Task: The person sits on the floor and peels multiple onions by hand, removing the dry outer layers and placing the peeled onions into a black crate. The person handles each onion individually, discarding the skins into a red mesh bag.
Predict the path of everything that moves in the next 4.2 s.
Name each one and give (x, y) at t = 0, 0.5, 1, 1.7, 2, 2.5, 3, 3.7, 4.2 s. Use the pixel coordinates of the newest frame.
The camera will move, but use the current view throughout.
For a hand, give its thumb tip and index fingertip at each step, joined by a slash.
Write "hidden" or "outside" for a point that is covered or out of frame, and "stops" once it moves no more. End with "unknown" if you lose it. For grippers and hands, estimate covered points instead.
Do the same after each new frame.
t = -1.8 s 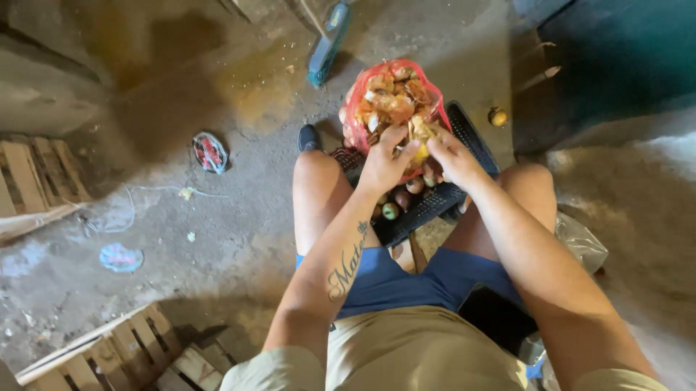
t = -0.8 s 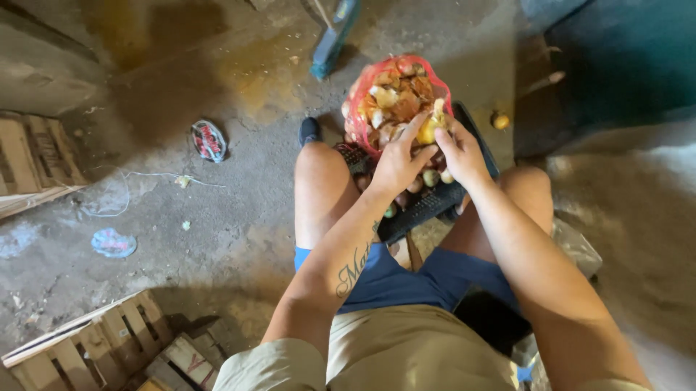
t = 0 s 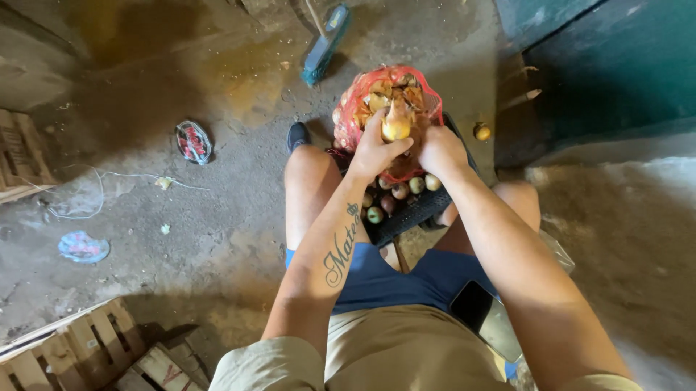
yellow onion: (396, 126) (429, 118) (464, 151) (471, 158) (438, 146) hidden hidden hidden hidden
left hand: (411, 142)/(400, 110) (398, 132)/(400, 118) (374, 125)/(378, 98) (377, 124)/(386, 114) (382, 124)/(389, 111) (395, 156)/(397, 141) (384, 160)/(378, 147) (400, 142)/(388, 121) (398, 103)/(382, 108)
right hand: (420, 150)/(421, 138) (412, 123)/(424, 115) (476, 125)/(457, 137) (477, 144)/(466, 157) (442, 125)/(433, 139) (420, 192)/(421, 161) (423, 157)/(432, 156) (425, 142)/(429, 143) (400, 137)/(410, 113)

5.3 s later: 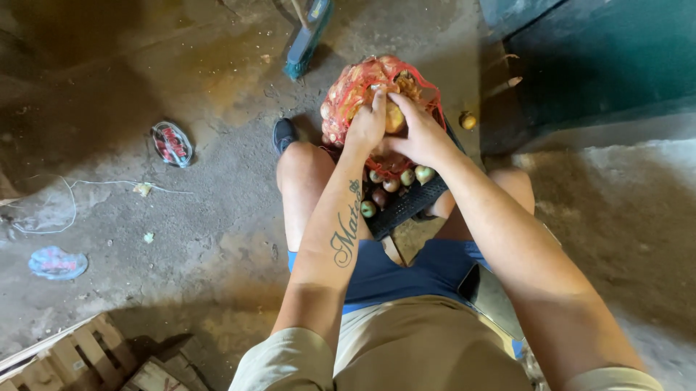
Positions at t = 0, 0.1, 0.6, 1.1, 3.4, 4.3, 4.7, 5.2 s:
red mesh bag of onions and skins: (377, 111) (377, 111) (377, 111) (377, 111) (392, 106) (397, 114) (395, 112) (385, 109)
yellow onion: (393, 117) (397, 117) (386, 131) (410, 146) hidden hidden hidden hidden
left hand: (385, 85)/(382, 109) (384, 95)/(383, 114) (396, 108)/(396, 114) (386, 92)/(395, 98) (344, 81)/(349, 86) (364, 130)/(344, 133) (395, 132)/(401, 120) (366, 138)/(374, 115)
right hand: (374, 144)/(388, 93) (382, 132)/(391, 95) (401, 149)/(412, 134) (400, 143)/(399, 125) unknown

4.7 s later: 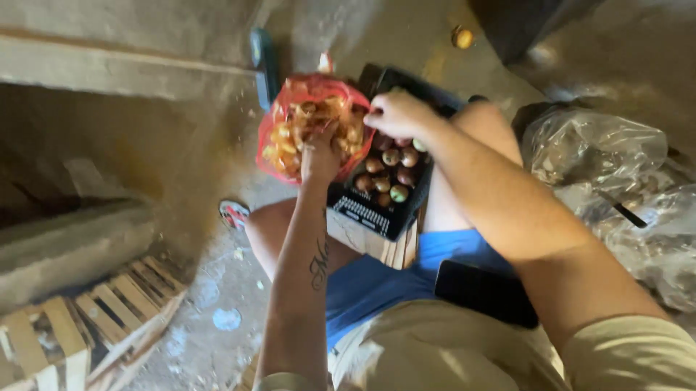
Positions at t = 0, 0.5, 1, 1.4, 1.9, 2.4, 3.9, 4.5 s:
red mesh bag of onions and skins: (315, 128) (316, 123) (305, 131) (307, 128) (307, 128) (307, 128) (307, 128) (298, 132)
yellow onion: hidden hidden (302, 146) (317, 139) (333, 136) (325, 152) (413, 103) hidden
left hand: (334, 140)/(336, 123) (330, 149)/(327, 122) (291, 130)/(294, 131) (302, 119)/(302, 133) (304, 134)/(293, 141) (320, 147)/(313, 134) (281, 146)/(279, 139) (309, 143)/(302, 129)
right hand: (363, 120)/(372, 119) (368, 119)/(373, 119) (324, 130)/(324, 129) (306, 156)/(306, 124) (318, 130)/(319, 127) (310, 131)/(320, 135) (401, 79)/(395, 70) (318, 160)/(314, 158)

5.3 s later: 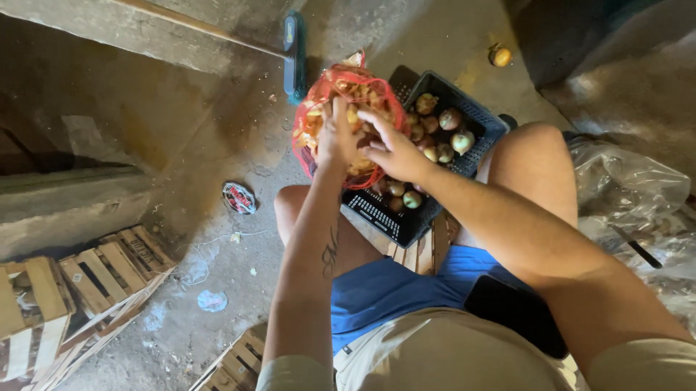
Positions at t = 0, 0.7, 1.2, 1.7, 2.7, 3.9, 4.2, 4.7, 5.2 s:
yellow onion: hidden (366, 136) (386, 125) (378, 165) hidden hidden hidden hidden hidden
yellow onion: hidden hidden hidden hidden hidden (348, 158) (344, 156) (348, 164) (376, 162)
left hand: (360, 133)/(348, 102) (373, 149)/(363, 116) (350, 137)/(343, 115) (356, 133)/(360, 131) (340, 147)/(337, 116) (362, 170)/(346, 147) (360, 161)/(346, 138) (325, 144)/(335, 147) (383, 158)/(366, 130)
right hand: (363, 152)/(357, 116) (368, 116)/(371, 120) (372, 137)/(380, 117) (370, 160)/(369, 151) (347, 185)/(339, 151) (361, 137)/(371, 139) (353, 164)/(359, 132) (358, 170)/(362, 132) (374, 138)/(375, 148)

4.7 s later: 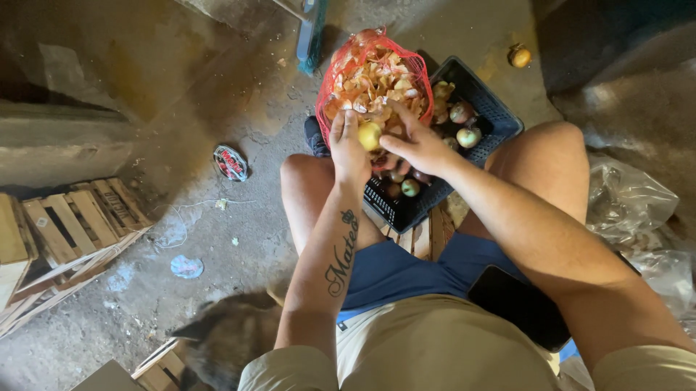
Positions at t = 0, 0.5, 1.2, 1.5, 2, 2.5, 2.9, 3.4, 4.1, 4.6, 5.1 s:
yellow onion: (370, 136) (398, 138) (447, 146) (468, 132) (523, 80) (487, 95) hidden hidden hidden hidden hidden
reddish-brown onion: hidden hidden hidden hidden hidden hidden hidden hidden hidden (370, 117) (447, 164)
left hand: (349, 112)/(359, 116) (411, 132)/(398, 100) (368, 119)/(356, 106) (339, 110)/(328, 89) (386, 118)/(391, 111) (432, 153)/(432, 143) (360, 72)/(365, 33) (373, 60)/(369, 41) (365, 74)/(361, 50) (351, 87)/(351, 87) (399, 167)/(391, 145)
right hand: (382, 142)/(389, 104) (398, 114)/(395, 126) (422, 167)/(428, 154) (457, 136)/(443, 131) (523, 56)/(527, 58) (476, 103)/(482, 79) (419, 113)/(431, 108) (422, 89)/(419, 96) (412, 87)/(422, 64) (362, 137)/(364, 102) (443, 185)/(452, 165)

